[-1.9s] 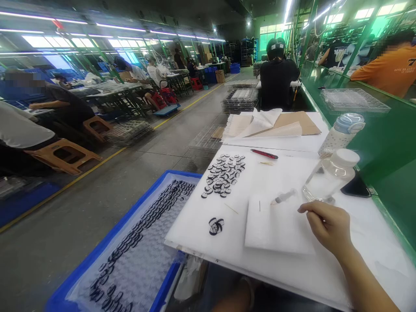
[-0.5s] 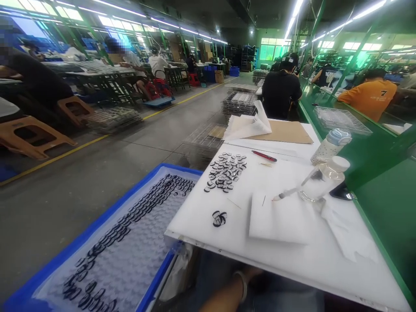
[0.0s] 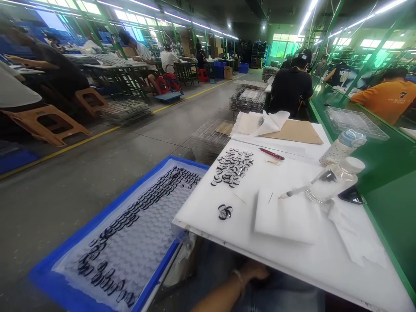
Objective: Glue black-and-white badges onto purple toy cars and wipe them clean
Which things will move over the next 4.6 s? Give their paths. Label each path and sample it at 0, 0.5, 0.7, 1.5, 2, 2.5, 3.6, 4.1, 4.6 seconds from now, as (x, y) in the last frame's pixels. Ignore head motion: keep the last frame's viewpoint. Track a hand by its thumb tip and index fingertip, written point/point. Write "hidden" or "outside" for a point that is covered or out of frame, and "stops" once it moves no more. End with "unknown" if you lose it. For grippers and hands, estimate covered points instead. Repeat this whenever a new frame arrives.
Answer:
purple toy car: hidden hidden (292, 222) (293, 228) (291, 236) (289, 242) (294, 245) hidden hidden
clear glue syringe: (294, 192) (294, 192) (294, 192) (294, 192) (294, 192) (294, 192) (337, 229) (345, 232) (354, 236)
small white foam pad: (285, 216) (285, 216) (283, 216) (284, 228) (281, 233) (279, 229) stops

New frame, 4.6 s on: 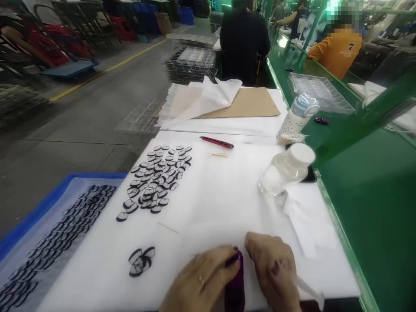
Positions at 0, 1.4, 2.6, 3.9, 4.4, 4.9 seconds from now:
clear glue syringe: (302, 285) outside outside outside outside (291, 255)
right hand: (263, 260)/(260, 282) outside/(263, 308) outside unknown

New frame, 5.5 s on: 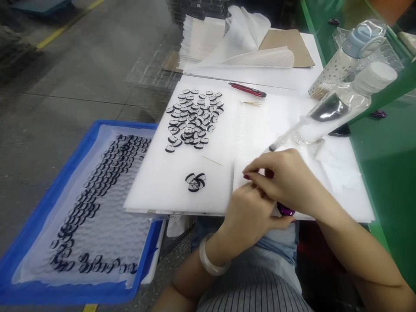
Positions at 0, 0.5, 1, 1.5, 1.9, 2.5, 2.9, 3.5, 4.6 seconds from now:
purple toy car: (285, 206) (285, 197) (282, 199) (285, 195) stops
thin dark pin: (246, 172) (291, 198) (272, 160) (277, 158) stops
white wiping cloth: (332, 166) (332, 166) (332, 166) (332, 166) (332, 166) (332, 166) (332, 166) (344, 173) hidden
black-and-white badge: hidden hidden hidden hidden hidden (190, 178) (188, 180) (189, 178) (246, 188)
left hand: (295, 211)/(275, 202) (294, 213)/(287, 183) (286, 212)/(287, 184) (297, 222)/(291, 172) (270, 197)/(274, 203) (186, 184)/(185, 177) (189, 180)/(189, 176) (189, 178)/(191, 170) (243, 190)/(250, 184)
right hand: (253, 171)/(248, 178) (306, 205)/(306, 198) (278, 160)/(276, 163) (347, 125)/(342, 121) (354, 138)/(350, 126) (376, 137)/(364, 128) (347, 145)/(336, 147) (351, 162)/(353, 161) unknown

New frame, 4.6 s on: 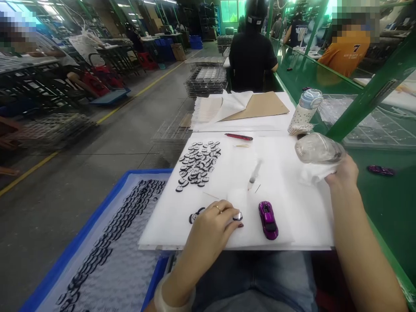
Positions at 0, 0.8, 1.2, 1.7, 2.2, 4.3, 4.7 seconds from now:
purple toy car: (268, 220) (268, 220) (268, 220) (268, 220) (267, 216) (412, 247) outside
purple toy car: (380, 170) (380, 170) (380, 170) (380, 170) (380, 170) (380, 170) (405, 212)
white wiping cloth: hidden (305, 144) (261, 207) (265, 225) (291, 225) (300, 189) (300, 189)
black-and-white badge: (237, 217) (250, 210) (252, 212) (254, 214) (271, 225) hidden hidden
left hand: (235, 219)/(240, 213) (248, 211)/(253, 206) (247, 215)/(252, 208) (253, 215)/(257, 209) (271, 229)/(273, 219) unknown

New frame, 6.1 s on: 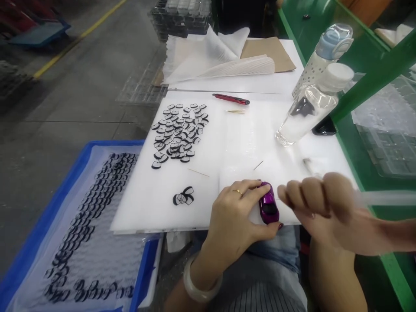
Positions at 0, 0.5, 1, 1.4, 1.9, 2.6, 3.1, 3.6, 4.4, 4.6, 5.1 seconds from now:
clear glue syringe: (361, 198) (342, 194) (356, 164) (338, 189) (338, 196) (337, 232) (327, 229) (304, 147) (235, 167) stops
left hand: (270, 218)/(269, 187) (276, 216)/(269, 186) (279, 219)/(269, 186) (279, 218)/(269, 185) (280, 218)/(269, 186) (283, 219)/(268, 185) (289, 218)/(268, 186) (285, 220)/(269, 189) (273, 214)/(268, 187) stops
right hand: outside/(338, 218) (395, 216)/(317, 222) (350, 173)/(317, 183) (403, 183)/(327, 205) (405, 206)/(328, 210) (353, 224)/(329, 241) (344, 213)/(336, 246) (262, 152)/(252, 181) (262, 165)/(256, 171) (288, 172)/(285, 170) (257, 166)/(254, 166)

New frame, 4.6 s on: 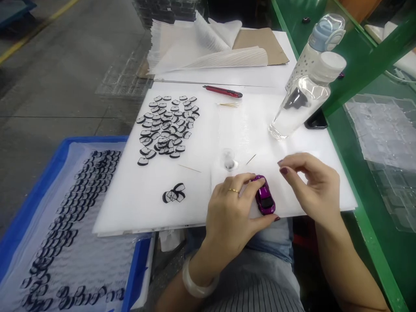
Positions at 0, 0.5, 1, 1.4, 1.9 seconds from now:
thin dark pin: (250, 159) (250, 161) (279, 196) (276, 162) (241, 160)
right hand: (281, 165)/(279, 163) (251, 160)/(247, 160) (289, 203)/(295, 196) (283, 160)/(287, 157) (313, 146)/(307, 149)

